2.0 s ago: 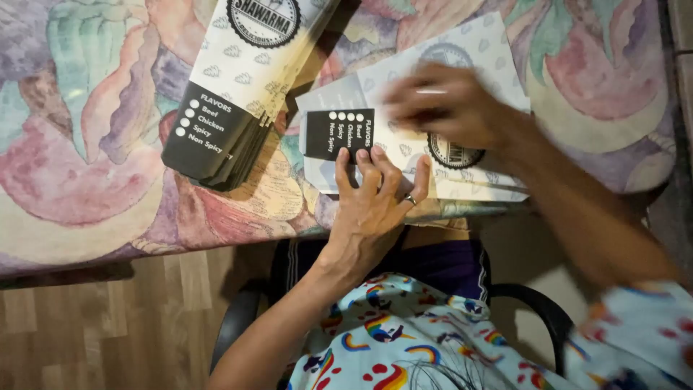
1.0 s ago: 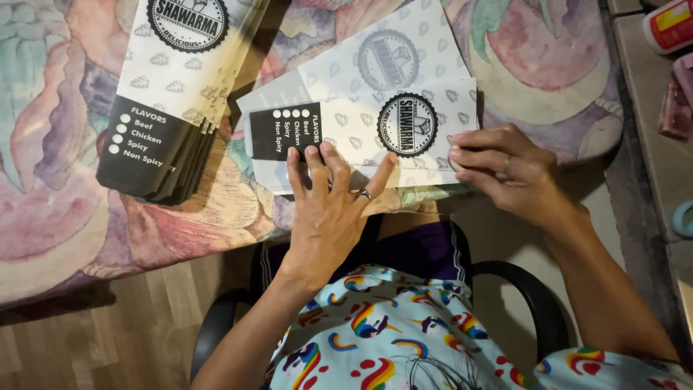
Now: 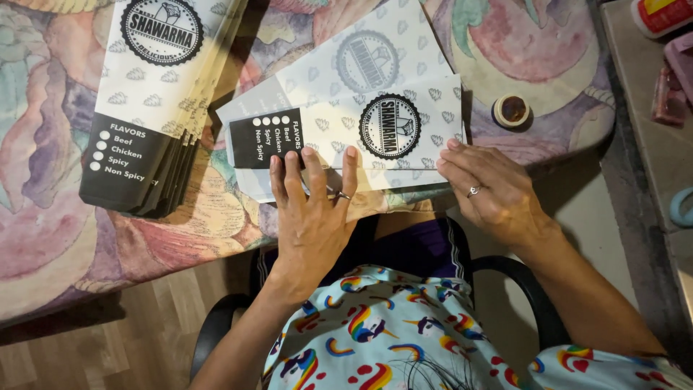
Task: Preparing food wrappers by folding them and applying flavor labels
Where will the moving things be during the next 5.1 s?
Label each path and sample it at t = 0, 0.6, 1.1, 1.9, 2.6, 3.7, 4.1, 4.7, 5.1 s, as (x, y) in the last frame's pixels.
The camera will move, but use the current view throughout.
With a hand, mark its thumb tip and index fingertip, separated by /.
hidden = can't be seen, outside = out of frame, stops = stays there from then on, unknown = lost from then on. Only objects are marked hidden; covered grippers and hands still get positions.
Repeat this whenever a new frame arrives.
folded shawarma wrapper: (349, 132) (348, 129) (341, 136) (346, 135) (348, 135) (346, 140) (406, 121) (357, 140) (357, 140)
small round jar: (511, 112) (507, 112) hidden hidden (441, 154) hidden hidden (515, 85) (518, 88)
left hand: (355, 196)/(351, 149) (337, 198)/(384, 157) (352, 193)/(380, 158) (349, 191)/(381, 161) (356, 207)/(392, 164) (360, 186)/(387, 167) (354, 207)/(387, 178) (362, 196)/(396, 162) (360, 179)/(393, 156)
right hand: (449, 164)/(438, 164) (492, 124)/(499, 103) (317, 126)/(307, 110) (327, 121)/(326, 118) (442, 171)/(441, 158) (409, 126)/(396, 109) (251, 148)/(234, 146) (505, 82)/(505, 73) (503, 82)/(506, 73)

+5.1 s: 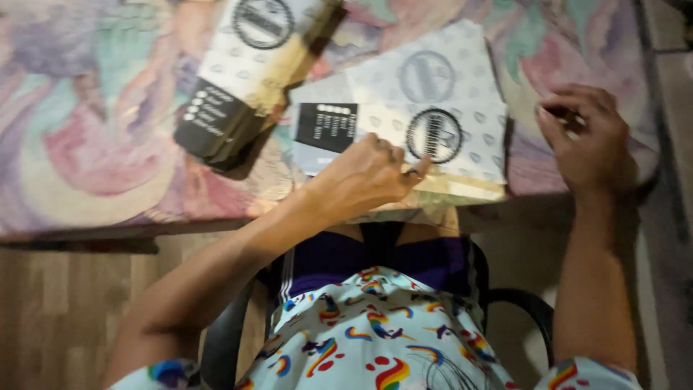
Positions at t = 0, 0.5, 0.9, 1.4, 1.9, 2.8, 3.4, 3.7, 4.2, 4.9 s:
folded shawarma wrapper: (401, 134) (244, 54) (250, 61) (236, 67) stops
unfolded shawarma wrapper sheet: (401, 87) (401, 87) (401, 87) (401, 87) (404, 116) (398, 113) stops
left hand: (396, 172)/(429, 156) (212, 16)/(220, 19) (272, 91)/(235, 47) (285, 93)/(272, 53) (307, 179)/(299, 101) (316, 181)/(299, 106) (317, 181)/(299, 107) (316, 180)/(298, 106) (317, 181)/(299, 108) (320, 178)/(309, 142)
right hand: (545, 109)/(548, 101) (544, 108)/(547, 101) (547, 109)/(552, 98) (440, 203)/(448, 166) (478, 201)/(496, 138) (473, 196)/(497, 150) (476, 201)/(497, 151) (482, 195)/(500, 163) (482, 190)/(497, 168) (451, 190)/(471, 158)

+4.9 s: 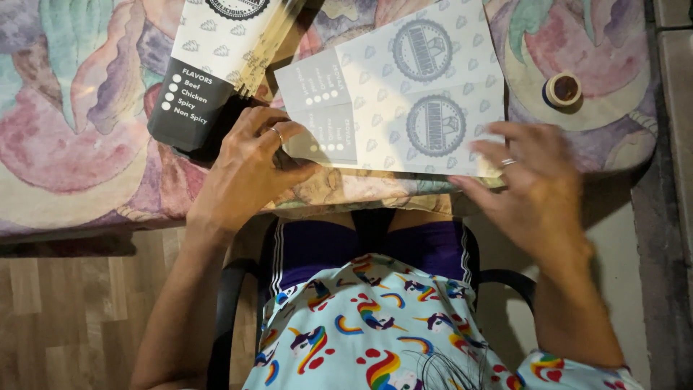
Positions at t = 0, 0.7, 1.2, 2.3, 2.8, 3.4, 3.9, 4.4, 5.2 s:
left hand: (314, 168)/(301, 128) (310, 168)/(301, 131) (310, 167)/(301, 132) (315, 161)/(306, 135) (324, 166)/(305, 133) (305, 148)/(310, 154) (305, 151)/(298, 153) (303, 142)/(293, 147) (302, 140)/(293, 146)
right hand: (453, 178)/(476, 144) (390, 168)/(394, 158) (392, 168)/(394, 158) (391, 159)/(399, 158) (393, 149)/(403, 154) (356, 161)/(361, 161) (358, 157)/(363, 160) (359, 153)/(362, 153) (366, 150)/(363, 145)

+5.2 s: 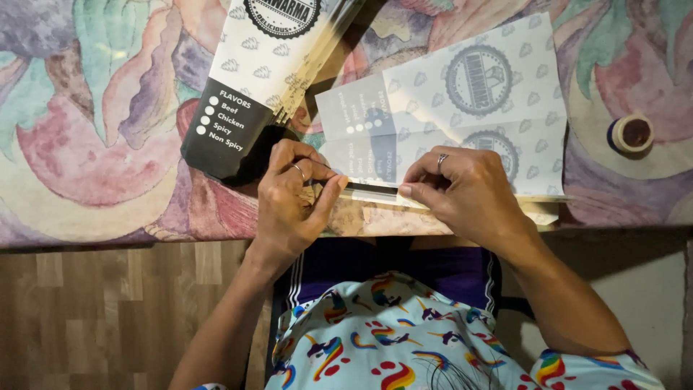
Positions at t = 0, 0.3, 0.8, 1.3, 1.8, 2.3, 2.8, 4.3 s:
unfolded shawarma wrapper sheet: (444, 124) (443, 124) (447, 126) (448, 126) (450, 125) (455, 126) (453, 126) (460, 129)
left hand: (342, 175)/(332, 179) (338, 173)/(322, 179) (360, 205)/(364, 187) (385, 230)/(389, 191) (393, 254)/(420, 189) (367, 207)/(449, 198) (378, 197)/(468, 197) (376, 203)/(473, 201)
right hand: (408, 187)/(405, 182) (411, 189)/(405, 184) (409, 190)/(409, 186) (446, 194)/(450, 199) (443, 194)/(449, 193) (480, 199)/(488, 200) (473, 197)/(473, 192) (518, 201)/(537, 204)

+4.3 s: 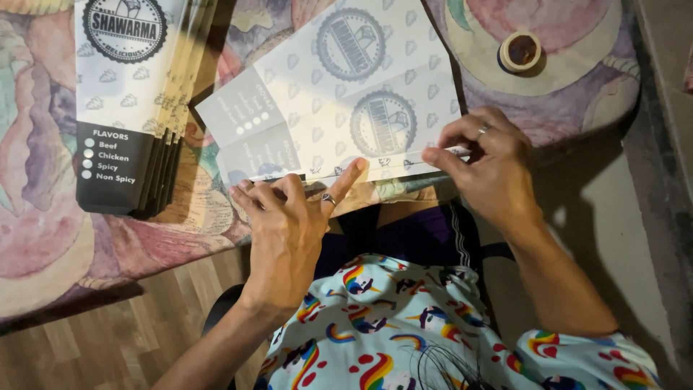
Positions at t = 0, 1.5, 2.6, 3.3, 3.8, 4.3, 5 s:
small round jar: (520, 52) (374, 180) (498, 68) stops
unfolded shawarma wrapper sheet: (336, 97) (328, 98) (324, 104) (315, 88) (308, 100) (326, 108) (330, 105)
left hand: (278, 194)/(363, 165) (287, 198)/(359, 161) (285, 190)/(355, 160) (289, 183)/(361, 150) (286, 190)/(353, 156) (307, 193)/(362, 156) (303, 189)/(363, 148)
right hand: (425, 152)/(441, 149) (365, 198)/(366, 182) (483, 114)/(496, 110) (374, 209)/(365, 188) (376, 185)/(368, 170) (365, 225)/(347, 226) (343, 223)/(326, 206)

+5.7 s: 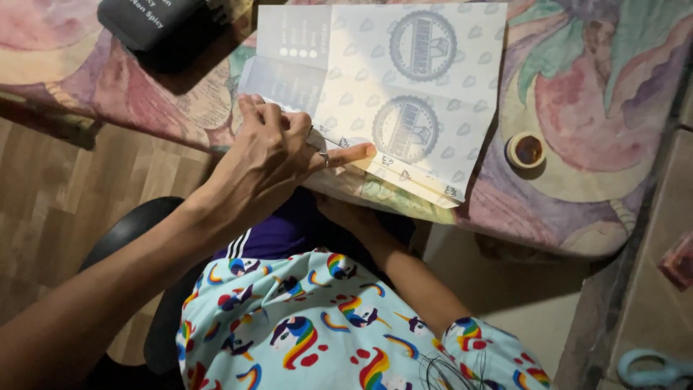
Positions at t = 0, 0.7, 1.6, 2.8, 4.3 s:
small round jar: (526, 151) (526, 151) (526, 151) (521, 152) (382, 162)
unfolded shawarma wrapper sheet: (377, 89) (369, 84) (361, 70) stops
left hand: (303, 139)/(377, 144) (310, 143)/(376, 144) (289, 139)/(363, 136) (287, 133)/(368, 140) (281, 138)/(330, 125)
right hand: (306, 185)/(321, 157) (338, 190)/(342, 170) (405, 288)/(400, 254) (508, 142)/(534, 138) (358, 167)/(365, 154)

